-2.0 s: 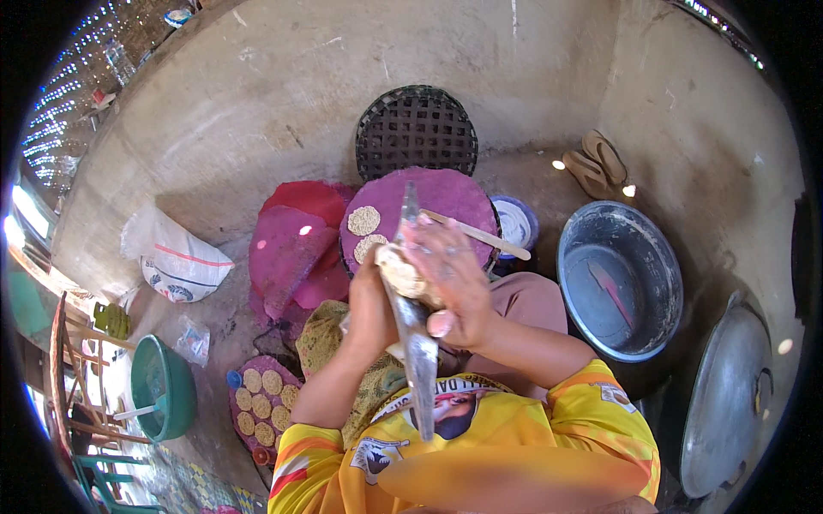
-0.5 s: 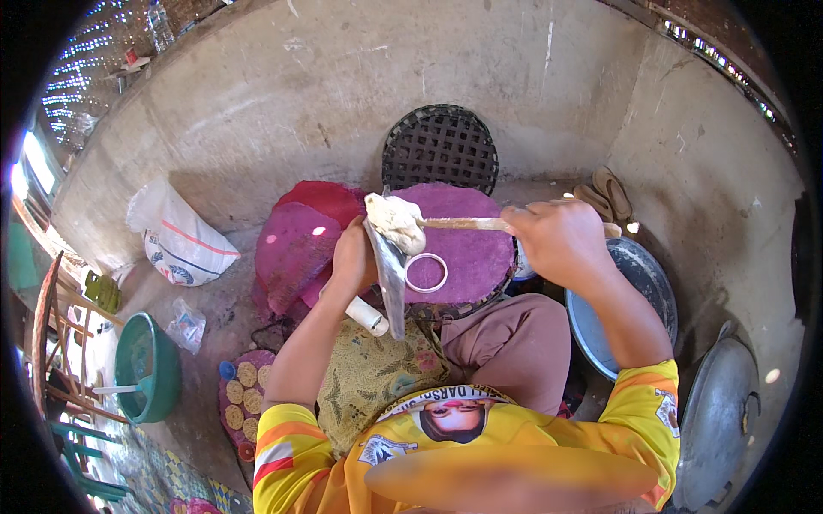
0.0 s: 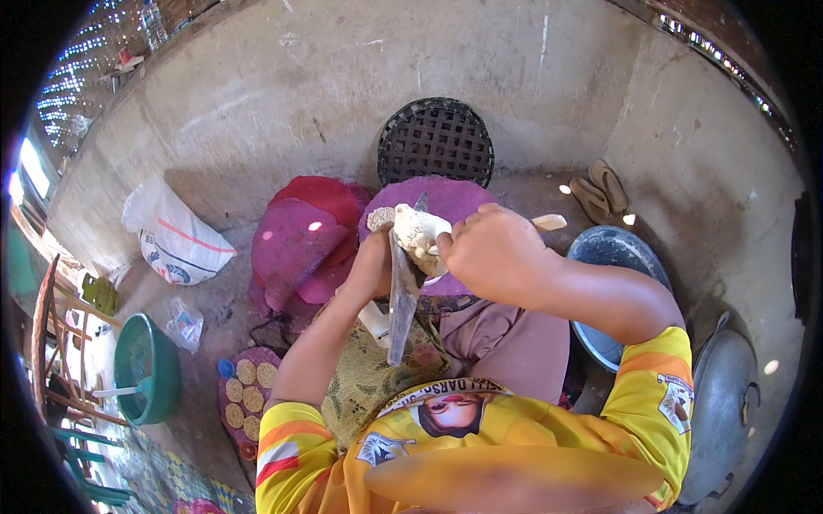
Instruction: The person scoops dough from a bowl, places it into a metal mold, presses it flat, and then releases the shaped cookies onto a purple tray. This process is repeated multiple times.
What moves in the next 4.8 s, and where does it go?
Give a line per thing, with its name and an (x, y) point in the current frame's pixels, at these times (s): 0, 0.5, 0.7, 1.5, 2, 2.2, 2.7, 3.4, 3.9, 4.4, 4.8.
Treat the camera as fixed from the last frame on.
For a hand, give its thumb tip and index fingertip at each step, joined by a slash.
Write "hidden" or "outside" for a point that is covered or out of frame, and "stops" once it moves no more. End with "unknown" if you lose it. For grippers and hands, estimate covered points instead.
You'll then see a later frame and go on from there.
metal dough press with red nozzle: (403, 276) (389, 262) (402, 272) (364, 254) (395, 262) (370, 251) (432, 254) (425, 229) (409, 225) (424, 237) (429, 249)
white plunger with wooden handle: (375, 321) (375, 321) (375, 321) (375, 321) (375, 321) (375, 321) (375, 321) (375, 321) (504, 299) (463, 241) (432, 246)
flat wooden stick: (495, 234) (526, 223) (525, 245) (534, 211) (530, 249) (536, 222) (494, 277) (556, 355) hidden hidden hidden
lump of pale dough: (419, 234) (411, 229) (429, 238) (395, 221) (427, 233) (404, 221) (467, 241) (518, 358) (522, 357) stops
left hand: (410, 245)/(406, 228) (409, 234)/(414, 218) (418, 248)/(419, 226) (381, 210)/(398, 209) (397, 211)/(421, 216) (376, 199)/(401, 202) (446, 236)/(453, 236) (453, 266)/(459, 240) (388, 206)/(410, 197) (418, 265)/(412, 240) (432, 267)/(424, 245)
right hand: (469, 259)/(468, 248) (527, 238)/(516, 217) (496, 269)/(488, 249) (539, 227)/(533, 210) (509, 272)/(505, 253) (545, 233)/(542, 224) (497, 279)/(494, 277) (561, 357)/(563, 350) (521, 261)/(480, 276) (501, 226)/(510, 193) (485, 269)/(504, 218)

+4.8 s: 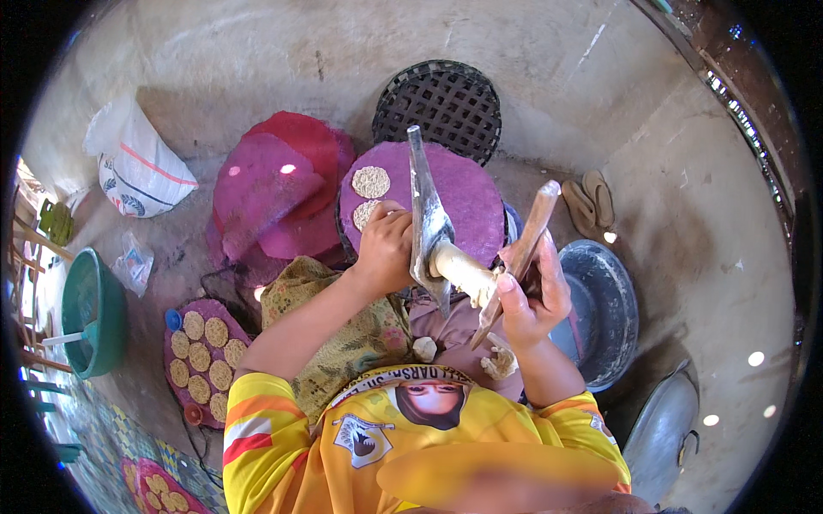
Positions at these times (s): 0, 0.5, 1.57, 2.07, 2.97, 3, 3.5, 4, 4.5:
metal dough press with red nozzle: (430, 234) (449, 280) (438, 232) (426, 222) (441, 235) (440, 235) (468, 223) (502, 242) (505, 251)
white plunger with wooden handle: (499, 283) (486, 309) (470, 217) (457, 205) (466, 224) (465, 222) (495, 213) (534, 245) (541, 255)
left hand: (427, 254)/(425, 229) (430, 292)/(436, 272) (448, 250)/(487, 253) (432, 238)/(475, 250) (451, 255)/(483, 274) (451, 253)/(477, 271) (475, 257)/(493, 295) (497, 287)/(507, 346) (498, 289)/(515, 353)
right hand: (500, 281)/(541, 235) (484, 263)/(502, 194) (420, 151)/(430, 165) (402, 128)/(415, 157) (416, 147)/(424, 171) (415, 144)/(424, 168) (481, 185)/(476, 180) (437, 264)/(438, 257) (434, 240)/(432, 234)

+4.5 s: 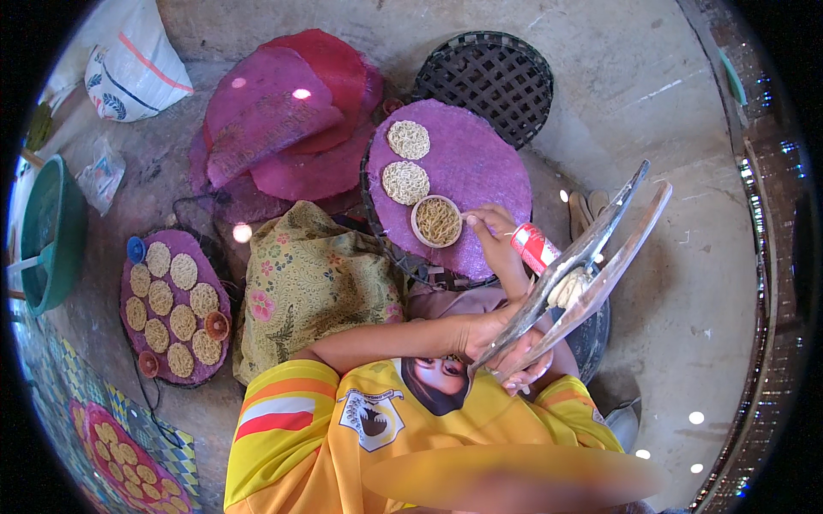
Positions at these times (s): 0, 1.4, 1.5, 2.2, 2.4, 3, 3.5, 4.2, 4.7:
metal dough press with red nozzle: (556, 272) (558, 291) (547, 278) (507, 254) (498, 244) (521, 240) (516, 243) (568, 307) (566, 312)
white plunger with wooden handle: (592, 290) (589, 311) (577, 289) (529, 253) (516, 241) (543, 236) (545, 235) (577, 321) (575, 325)
white ring mold: (436, 221) (478, 241) stops
round tray with purple liner: (447, 189) (447, 189) (447, 189) (447, 189) (447, 189) (447, 189) (447, 189) (448, 192) (434, 206)
left hand: (539, 307)/(539, 373) (540, 304)/(545, 370) (534, 299)/(547, 356) (526, 278)/(531, 300) (512, 269)/(518, 293) (531, 277)/(522, 302) (527, 280)/(513, 309) (398, 272)/(373, 255) (364, 172)/(337, 164)
right hand: (466, 225)/(464, 218) (488, 260)/(516, 209) (548, 227)/(539, 198) (497, 179)/(502, 174) (487, 164)/(493, 159) (559, 174)/(531, 176) (501, 243)/(497, 235) (641, 307)/(624, 285) (632, 313)/(615, 290)

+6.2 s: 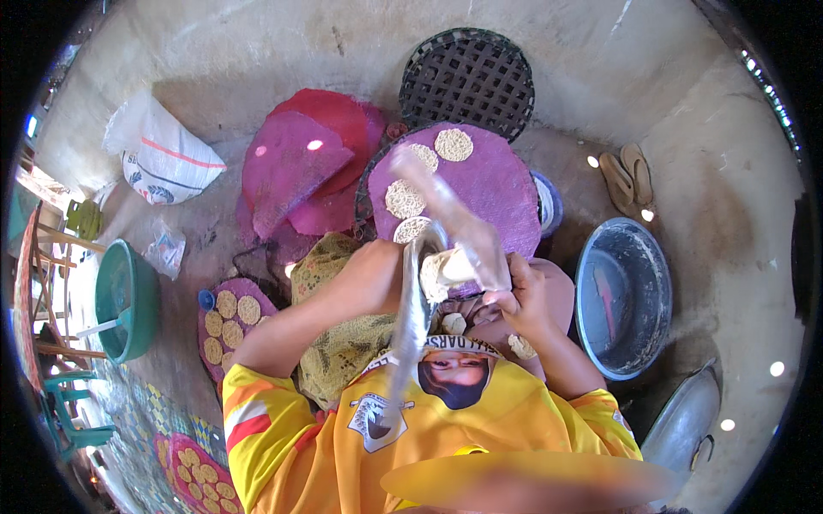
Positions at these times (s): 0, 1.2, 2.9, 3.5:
metal dough press with red nozzle: (417, 289) (404, 211) (423, 282) (403, 278)
white plunger with wooden handle: (471, 251) (441, 298) hidden hidden
lump of pale dough: (522, 344) (522, 344) (510, 283) (419, 241)
left hand: (420, 291)/(422, 261) (444, 212)/(438, 204) (450, 291)/(447, 241) (400, 246)/(415, 216)
right hand: (487, 288)/(496, 269) (458, 367)/(458, 316) (514, 324)/(538, 243) (479, 351)/(477, 276)

